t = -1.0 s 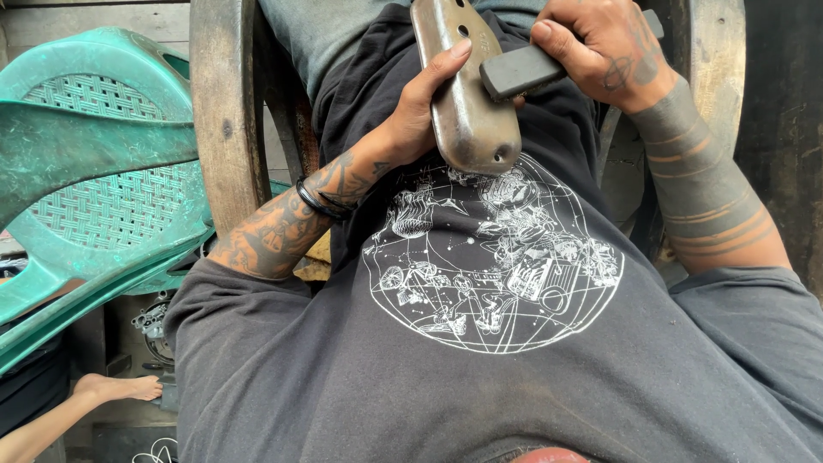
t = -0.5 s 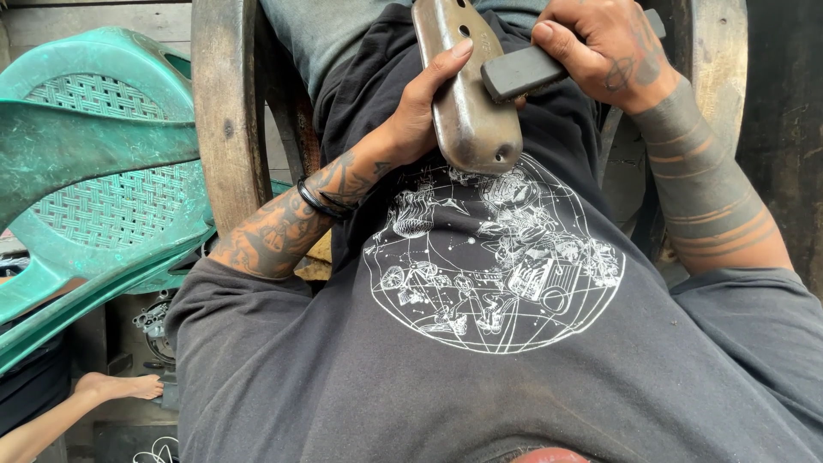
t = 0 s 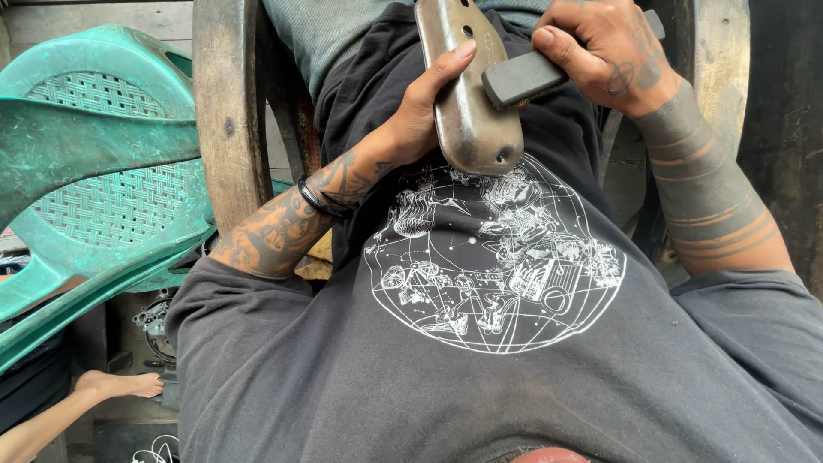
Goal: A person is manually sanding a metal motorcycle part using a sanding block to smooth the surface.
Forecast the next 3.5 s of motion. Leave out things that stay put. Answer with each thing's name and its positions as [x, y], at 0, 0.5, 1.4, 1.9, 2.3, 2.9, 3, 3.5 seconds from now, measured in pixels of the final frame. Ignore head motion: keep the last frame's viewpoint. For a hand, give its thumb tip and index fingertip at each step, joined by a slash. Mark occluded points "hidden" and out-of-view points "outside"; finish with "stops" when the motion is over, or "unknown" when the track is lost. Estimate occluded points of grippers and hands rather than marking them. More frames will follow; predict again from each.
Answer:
dark gray sanding block: [568, 59] [568, 57] [570, 58] [571, 56] [568, 62] [567, 64] [569, 59] [580, 6]
left hand: [467, 43]/[515, 65] [466, 40]/[514, 73] [466, 41]/[513, 57] [467, 41]/[516, 63] [468, 43]/[508, 53] [467, 43]/[507, 52] [466, 42]/[508, 53] [468, 79]/[516, 64]
right hand: [538, 30]/[544, 48] [537, 31]/[544, 49] [539, 32]/[543, 48] [539, 29]/[546, 48] [538, 35]/[541, 51] [537, 37]/[539, 53] [539, 32]/[541, 49] [595, 2]/outside

